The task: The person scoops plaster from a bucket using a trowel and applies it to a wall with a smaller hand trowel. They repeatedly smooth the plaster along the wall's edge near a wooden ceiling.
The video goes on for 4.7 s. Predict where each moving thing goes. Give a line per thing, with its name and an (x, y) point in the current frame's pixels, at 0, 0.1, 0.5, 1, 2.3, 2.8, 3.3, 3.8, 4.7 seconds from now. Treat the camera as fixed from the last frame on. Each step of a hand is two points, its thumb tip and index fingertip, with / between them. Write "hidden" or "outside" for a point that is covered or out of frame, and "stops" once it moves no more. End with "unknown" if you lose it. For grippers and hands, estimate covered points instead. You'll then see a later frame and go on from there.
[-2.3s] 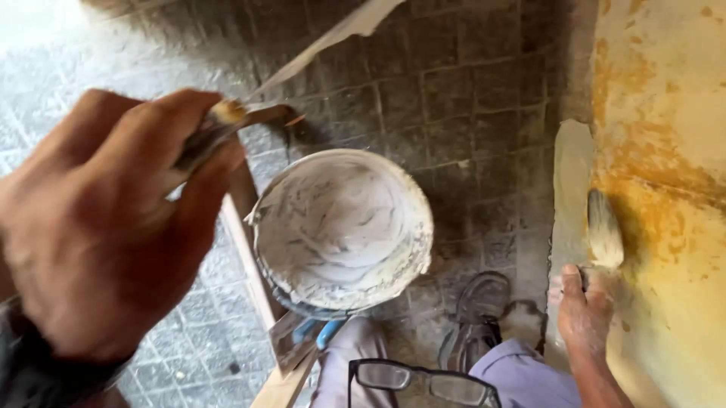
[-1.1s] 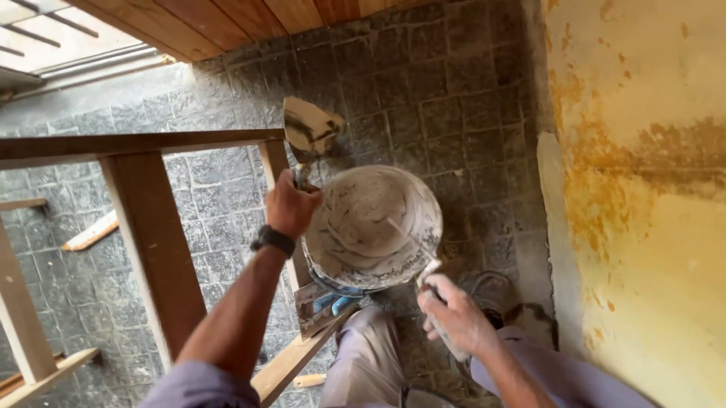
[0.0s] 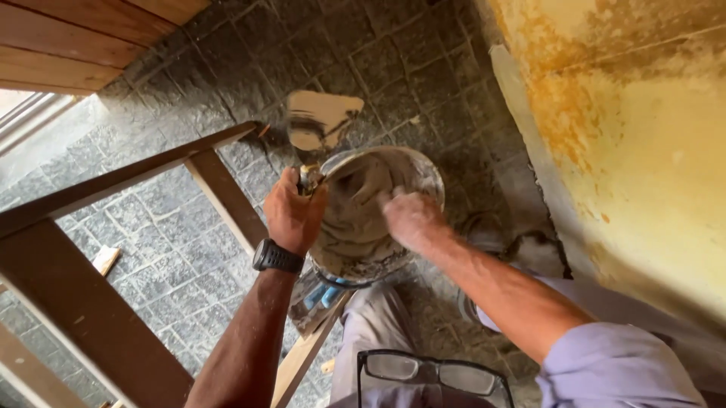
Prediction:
wide metal putty knife: (318, 128) (317, 124) (358, 130) (367, 131) (269, 185) (273, 259) (236, 233) (253, 180) (205, 125)
round-tipped hand trowel: (383, 195) (393, 181) (403, 207) (383, 223) (371, 119) (384, 127) (394, 133) (402, 138) (442, 118)
plaster bucket: (374, 213) (376, 208) (389, 217) (391, 216) (330, 200) stops
left hand: (324, 187)/(304, 185) (324, 189)/(305, 188) (354, 193)/(334, 183) (355, 192)/(338, 182) (241, 249)/(222, 212) (242, 337)/(208, 338) (202, 286)/(198, 271) (211, 217)/(179, 220) (183, 195)/(148, 203)
right hand: (391, 205)/(393, 215) (401, 214)/(405, 218) (406, 239)/(408, 239) (383, 245)/(387, 234) (419, 258)/(390, 206) unknown

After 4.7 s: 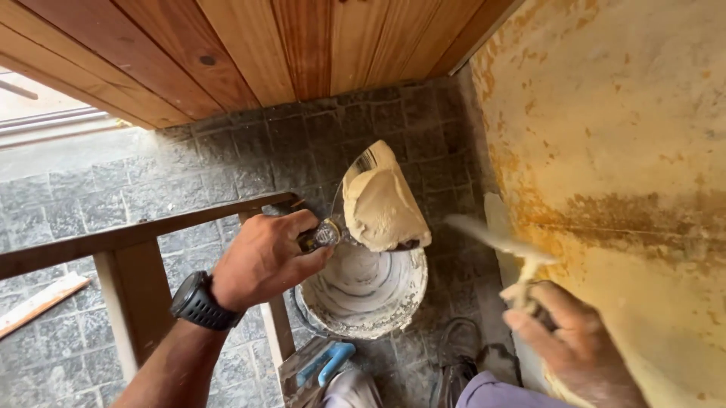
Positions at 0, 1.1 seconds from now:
wide metal putty knife: (369, 210) (376, 189)
round-tipped hand trowel: (508, 246) (437, 237)
left hand: (329, 253)/(300, 252) (336, 245)/(318, 242)
right hand: (512, 321)/(504, 306) (437, 235)/(436, 233)

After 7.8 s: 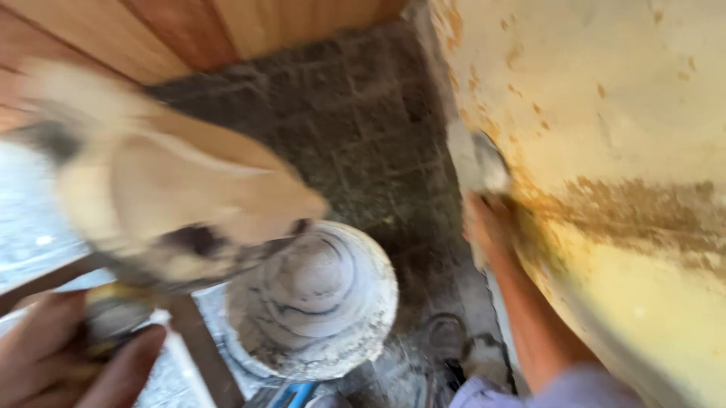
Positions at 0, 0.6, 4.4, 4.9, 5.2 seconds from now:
round-tipped hand trowel: (490, 168) (391, 283) (460, 166) (460, 160) (469, 141)
right hand: (476, 195)/(478, 211) (417, 312)/(400, 268) (447, 184)/(438, 196) (442, 185)/(436, 196) (453, 165)/(449, 177)

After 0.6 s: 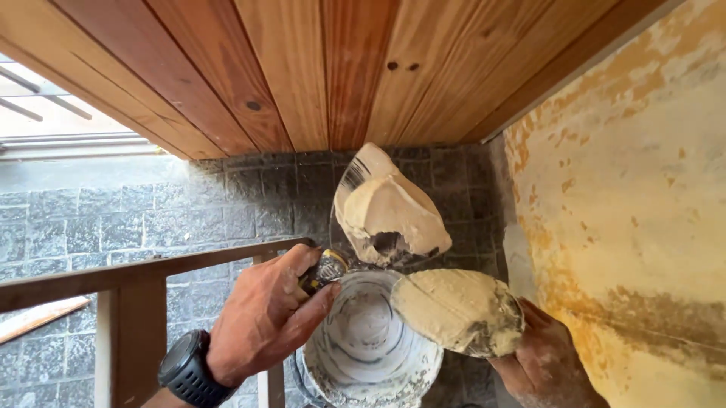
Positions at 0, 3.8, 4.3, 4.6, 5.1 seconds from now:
round-tipped hand trowel: (463, 313) (515, 260) (515, 254) (525, 240) (492, 289)
right hand: (478, 341)/(472, 302) (500, 272)/(491, 281) (496, 271)/(490, 280) (508, 257)/(504, 266) (497, 323)/(493, 314)

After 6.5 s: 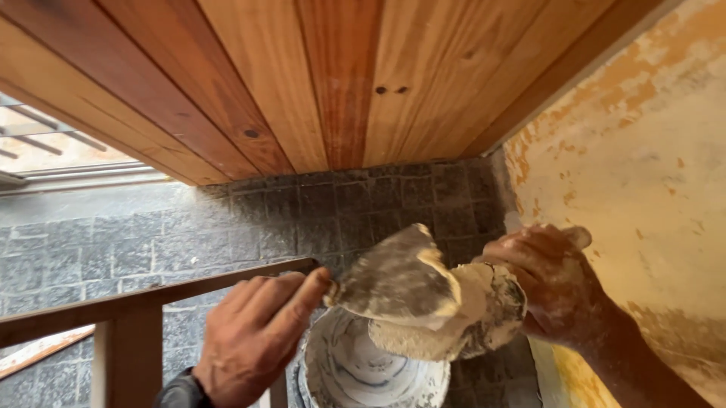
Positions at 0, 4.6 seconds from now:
wide metal putty knife: (388, 283) (316, 220)
round-tipped hand trowel: (465, 315) (523, 200)
left hand: (304, 299)/(323, 274) (292, 273)/(284, 251)
right hand: (497, 315)/(481, 261) (510, 218)/(508, 226)

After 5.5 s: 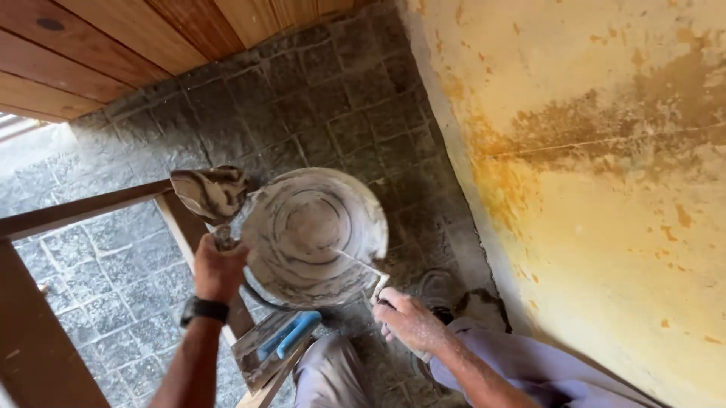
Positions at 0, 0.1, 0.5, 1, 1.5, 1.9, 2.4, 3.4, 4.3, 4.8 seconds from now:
wide metal putty knife: (212, 201) (237, 198) (301, 179) (341, 175) (348, 174) (350, 178) (364, 190) (259, 199) (291, 233) (232, 200)
round-tipped hand trowel: (361, 266) (366, 252) (346, 242) (345, 260) (371, 241) (391, 228) (360, 253) (355, 204) (383, 214) (400, 191)
plaster bucket: (314, 238) (314, 238) (361, 234) (371, 232) (376, 233) (373, 236) (376, 241) (305, 222) stops
left hand: (245, 242)/(231, 248) (275, 241)/(258, 239) (322, 225)/(298, 229) (343, 223)/(318, 222) (352, 220)/(331, 219) (350, 225)/(334, 219) (361, 236)/(344, 228) (253, 237)/(235, 246) (271, 272)/(244, 274) (199, 235)/(160, 233)
right hand: (377, 307)/(376, 311) (375, 293)/(375, 294) (338, 256)/(344, 242) (364, 255)/(364, 266) (385, 265)/(388, 268) (385, 251)/(388, 255) (350, 277)/(361, 282) (381, 280)/(391, 279) (394, 233)/(391, 235) (430, 232)/(434, 239)

